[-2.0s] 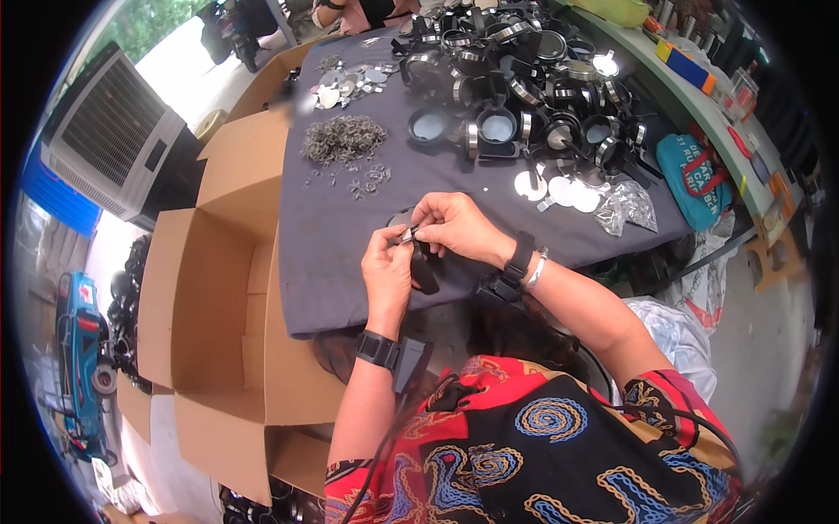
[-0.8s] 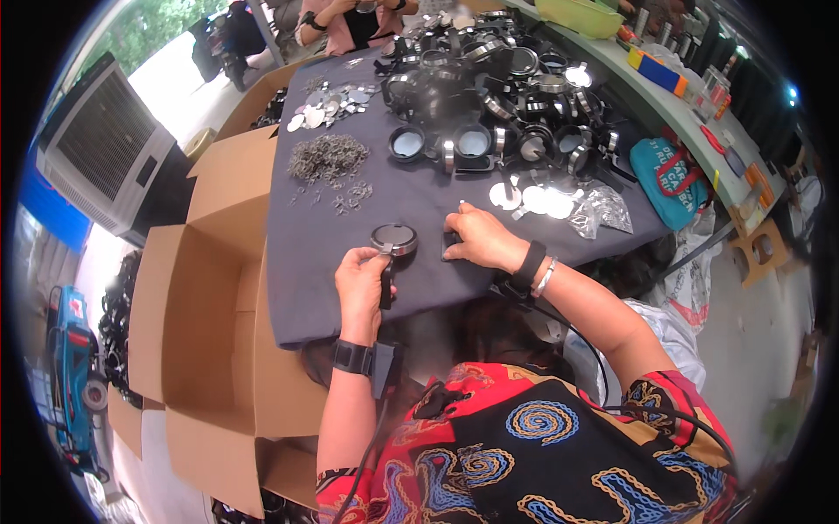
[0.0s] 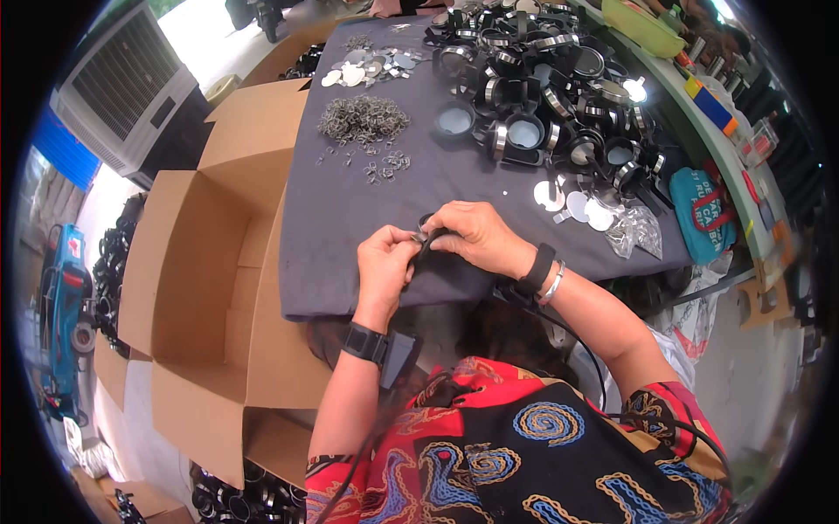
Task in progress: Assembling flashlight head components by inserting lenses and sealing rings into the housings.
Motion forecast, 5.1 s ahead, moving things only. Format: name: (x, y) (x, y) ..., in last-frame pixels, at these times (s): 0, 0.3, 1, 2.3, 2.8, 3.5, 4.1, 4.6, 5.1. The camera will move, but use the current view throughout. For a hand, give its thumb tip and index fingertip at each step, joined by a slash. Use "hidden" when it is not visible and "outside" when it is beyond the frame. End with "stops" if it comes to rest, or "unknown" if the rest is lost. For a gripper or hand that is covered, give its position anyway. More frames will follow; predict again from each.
black housing with metal rim and handle: (419, 244) (405, 249) (441, 192) hidden hidden hidden hidden hidden hidden
black housing with metal rim and handle: hidden hidden hidden hidden hidden hidden (393, 318) (441, 290) (453, 262)
small flat black rectangular block: (435, 236) (418, 233) (512, 237) (503, 250) (501, 247) hidden hidden hidden hidden
left hand: (417, 242)/(415, 241) (419, 246)/(406, 241) (424, 196)/(423, 203) (264, 417)/(269, 421) (249, 446)/(253, 451) (257, 480)/(261, 485) (396, 309)/(388, 312) (444, 274)/(445, 276) (442, 302)/(444, 248)
right hand: (435, 247)/(433, 230) (422, 244)/(422, 229) (507, 244)/(516, 238) (498, 255)/(506, 247) (496, 252)/(502, 241) (495, 248)/(497, 223) (474, 269)/(470, 242) (449, 283)/(445, 256) (450, 235)/(441, 238)

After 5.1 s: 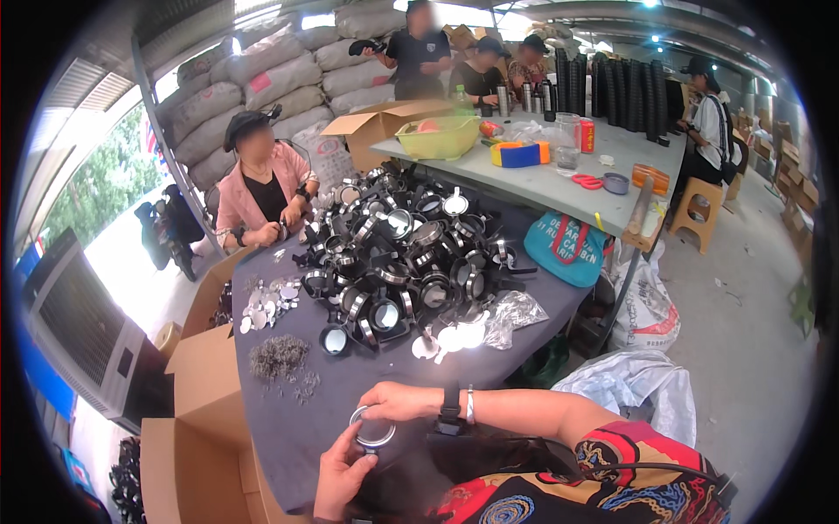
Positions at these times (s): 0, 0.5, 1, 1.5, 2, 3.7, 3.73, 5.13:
black housing with metal rim and handle: (374, 431) (357, 402) (345, 417) (348, 422) (346, 421) (340, 416) (341, 415) (351, 412)
pinch of small metal springs: hidden hidden hidden hidden (322, 379) (344, 389) (342, 389) (344, 382)
left hand: (377, 460)/(360, 426) (375, 424)/(350, 400) (365, 428)/(342, 411) (366, 436)/(342, 418) (358, 433)/(341, 416) (358, 425)/(339, 412) (358, 425)/(339, 412) (366, 424)/(349, 409)
right hand: (362, 415)/(361, 419) (361, 375)/(368, 392) (340, 382)/(339, 379) (323, 386)/(321, 382) (340, 386)/(336, 384) (348, 379)/(342, 375) (350, 384)/(343, 380) (447, 368)/(448, 363)

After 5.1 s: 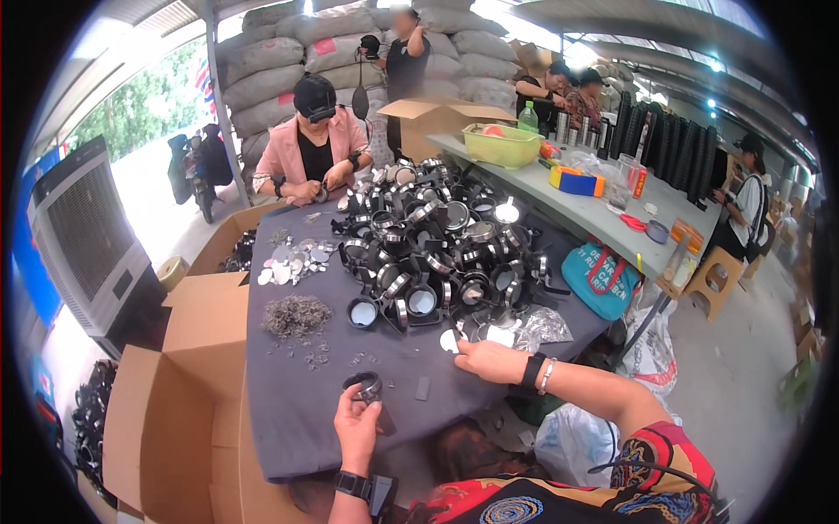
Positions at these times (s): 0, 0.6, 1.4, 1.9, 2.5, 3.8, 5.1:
round metal disc with tab: (469, 343) (463, 351) (372, 370) (365, 387) stops
left hand: (377, 405)/(363, 386) (378, 405)/(363, 384) (381, 402)/(342, 375) (382, 402)/(354, 377) (382, 401)/(370, 383) (371, 394)/(372, 384) (367, 398)/(365, 387)
right hand: (470, 367)/(472, 361) (461, 362)/(459, 358) (379, 373)/(378, 368) (382, 387)/(378, 382) (382, 398)/(379, 392) (395, 382)/(396, 377) (504, 349)/(506, 350)

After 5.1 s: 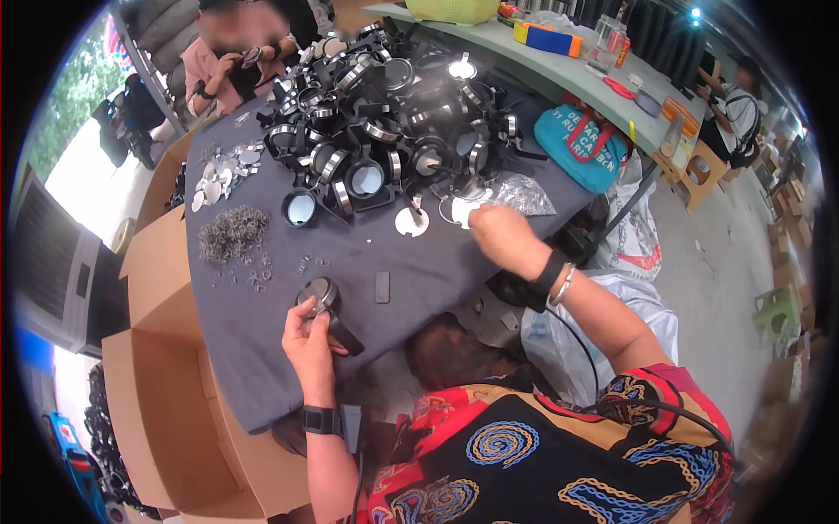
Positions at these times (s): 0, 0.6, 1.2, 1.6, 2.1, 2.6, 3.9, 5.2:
left hand: (323, 313)/(318, 300) (330, 318)/(324, 305) (324, 319)/(320, 306) (327, 306)/(322, 292) (323, 309)/(319, 300) (323, 313)/(319, 302) (314, 319)/(309, 319) (311, 321)/(309, 326)
right hand: (478, 228)/(480, 229) (497, 232)/(497, 231) (483, 228)/(484, 225) (375, 278)/(374, 276) (337, 300)/(335, 303) (332, 297)/(328, 295) (325, 319)/(320, 302) (323, 321)/(319, 305)

